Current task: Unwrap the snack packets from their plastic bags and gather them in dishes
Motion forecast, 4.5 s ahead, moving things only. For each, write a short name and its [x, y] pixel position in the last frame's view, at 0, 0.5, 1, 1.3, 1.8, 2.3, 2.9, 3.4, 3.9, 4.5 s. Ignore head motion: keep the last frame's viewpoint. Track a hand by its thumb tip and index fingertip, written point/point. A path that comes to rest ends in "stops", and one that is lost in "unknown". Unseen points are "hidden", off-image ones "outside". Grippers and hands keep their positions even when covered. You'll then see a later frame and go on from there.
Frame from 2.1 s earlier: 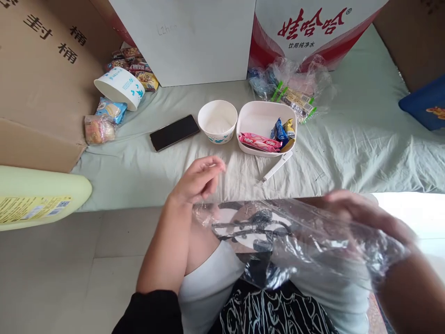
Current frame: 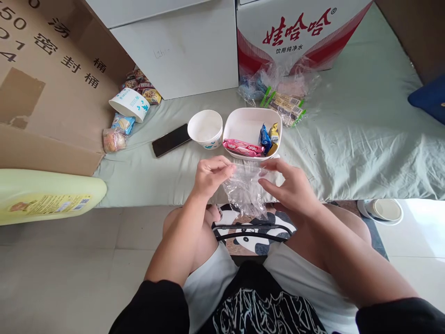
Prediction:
clear plastic wrap: [246, 186] [242, 176] [245, 171] [248, 174] [243, 179] [251, 169] [250, 174] [198, 142] [202, 136] [205, 130]
left hand: [237, 165]/[229, 179] [234, 172]/[229, 150] [239, 171]/[236, 166] [234, 174]/[234, 166] [215, 161]/[220, 180] [225, 165]/[216, 159] [245, 176]/[251, 176] [201, 144]/[193, 149] unknown
right hand: [260, 179]/[261, 166] [256, 176]/[260, 180] [254, 167]/[262, 172] [256, 166]/[264, 171] [268, 161]/[258, 176] [264, 167]/[272, 168] [249, 181]/[256, 170] [250, 175]/[250, 178] [259, 161]/[259, 169] [305, 131]/[310, 112]

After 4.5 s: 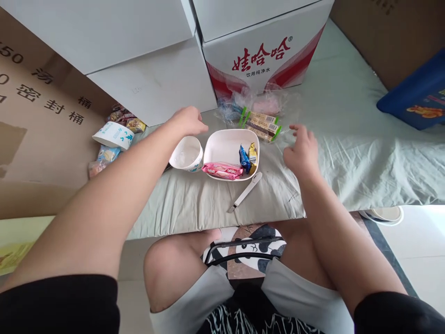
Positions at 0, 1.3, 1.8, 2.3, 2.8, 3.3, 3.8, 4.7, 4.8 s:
clear plastic wrap: [264, 112] [275, 88] [278, 96] [270, 113] [268, 129] [274, 129] [274, 120] [265, 133] [261, 131]
green-edged cracker packets: [261, 124] [276, 112] [273, 118] [269, 136] [269, 137] [278, 135] [273, 120] [271, 132] [265, 129]
left hand: [207, 135]/[203, 127] [270, 122]/[273, 103] [273, 121]/[267, 115] [273, 133]/[251, 102] [260, 132]/[269, 125] [267, 139]/[280, 123] [268, 134]/[271, 99] [278, 147]/[263, 137] [271, 133]/[254, 131]

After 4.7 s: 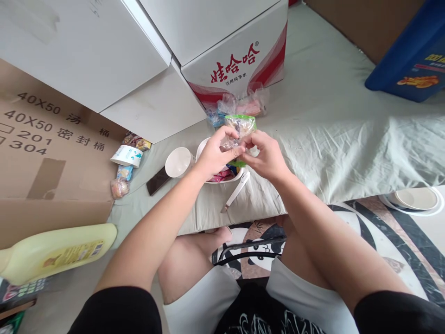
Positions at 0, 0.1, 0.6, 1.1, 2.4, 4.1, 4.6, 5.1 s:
clear plastic wrap: [238, 136] [233, 136] [230, 151] [164, 175] [176, 178] hidden [197, 189] [204, 197]
green-edged cracker packets: [239, 135] [232, 134] [229, 151] [165, 174] [183, 177] hidden [202, 186] [187, 187]
white utility knife: [237, 190] [237, 190] [237, 190] [237, 190] [201, 196] [244, 154] [242, 165] [242, 165]
left hand: [247, 148]/[236, 140] [237, 137]/[227, 136] [235, 153]/[231, 143] [167, 179]/[164, 162] [176, 183]/[179, 171] unknown
right hand: [235, 154]/[242, 153] [233, 156]/[236, 144] [233, 158]/[241, 138] [248, 195]/[232, 196] [187, 207]/[206, 214] [243, 164]/[246, 154] [201, 203]/[210, 175] [219, 191]/[219, 193]

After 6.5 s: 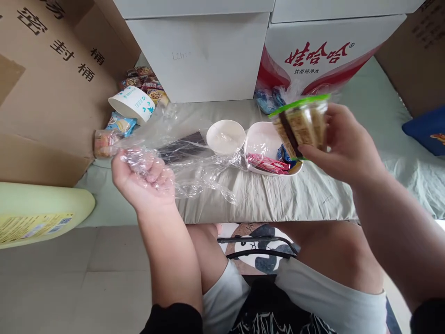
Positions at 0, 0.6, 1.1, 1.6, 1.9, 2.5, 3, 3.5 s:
clear plastic wrap: [170, 162] [158, 161] [159, 155] [149, 161] [147, 159] [149, 157] [158, 152] [160, 158]
green-edged cracker packets: [303, 126] [267, 135] [260, 141] [259, 145] [258, 147] [270, 151] stops
blue snack packet: [284, 154] hidden hidden hidden hidden [294, 156] [294, 157] hidden
left hand: [118, 153]/[134, 161] [97, 156]/[115, 159] [103, 150]/[120, 165] [96, 140]/[116, 156] [94, 140]/[115, 155] [95, 139]/[117, 162] [98, 144]/[121, 155] [107, 152]/[124, 156]
right hand: [296, 149]/[303, 115] [273, 150]/[269, 137] [263, 143]/[264, 146] unknown

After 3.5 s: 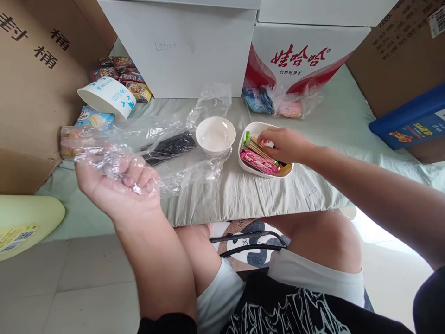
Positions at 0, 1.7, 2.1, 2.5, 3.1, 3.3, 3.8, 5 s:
clear plastic wrap: [146, 156] [339, 142] [352, 216] [329, 212] [278, 179] [280, 173] [285, 181] [273, 193]
left hand: [80, 150]/[103, 153] [165, 142]/[171, 137] [258, 179]/[251, 164] [254, 171]/[240, 159] [225, 160]/[211, 151] [222, 161]/[203, 150] [218, 153]/[208, 169] [263, 163]/[267, 163]
right hand: [264, 144]/[259, 144] [354, 138]/[335, 142] [329, 152]/[329, 159] [342, 144]/[341, 150] [325, 149]/[328, 137] [325, 154]/[327, 141] [340, 146]/[334, 149] [272, 170]/[277, 175]

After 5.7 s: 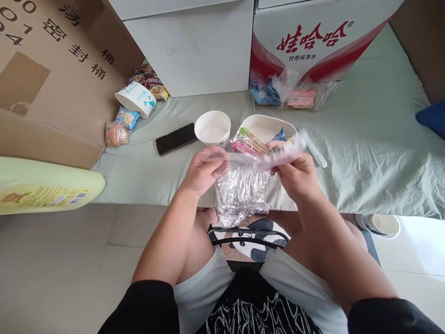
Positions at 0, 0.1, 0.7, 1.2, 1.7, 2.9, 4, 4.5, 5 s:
clear plastic wrap: [245, 180] [247, 181] [254, 164] [254, 161] [250, 161] [208, 119] [214, 135] stops
bagged orange pastries: [117, 134] [117, 134] [117, 134] [117, 134] [117, 134] [117, 134] [121, 136] [114, 132] [117, 109]
left hand: [228, 159]/[223, 159] [224, 159]/[225, 160] [240, 171]/[240, 154] [233, 160]/[232, 158] [233, 164]/[226, 153] [215, 133]/[201, 137] [137, 126]/[127, 126] [135, 139]/[108, 133] [109, 106]/[123, 118]
right hand: [271, 159]/[272, 166] [278, 156]/[276, 162] [271, 156]/[279, 135] [271, 156]/[274, 157] [265, 166]/[273, 153] [281, 142]/[282, 149] [310, 138]/[315, 138] [289, 133]/[292, 137] [306, 147]/[307, 143]

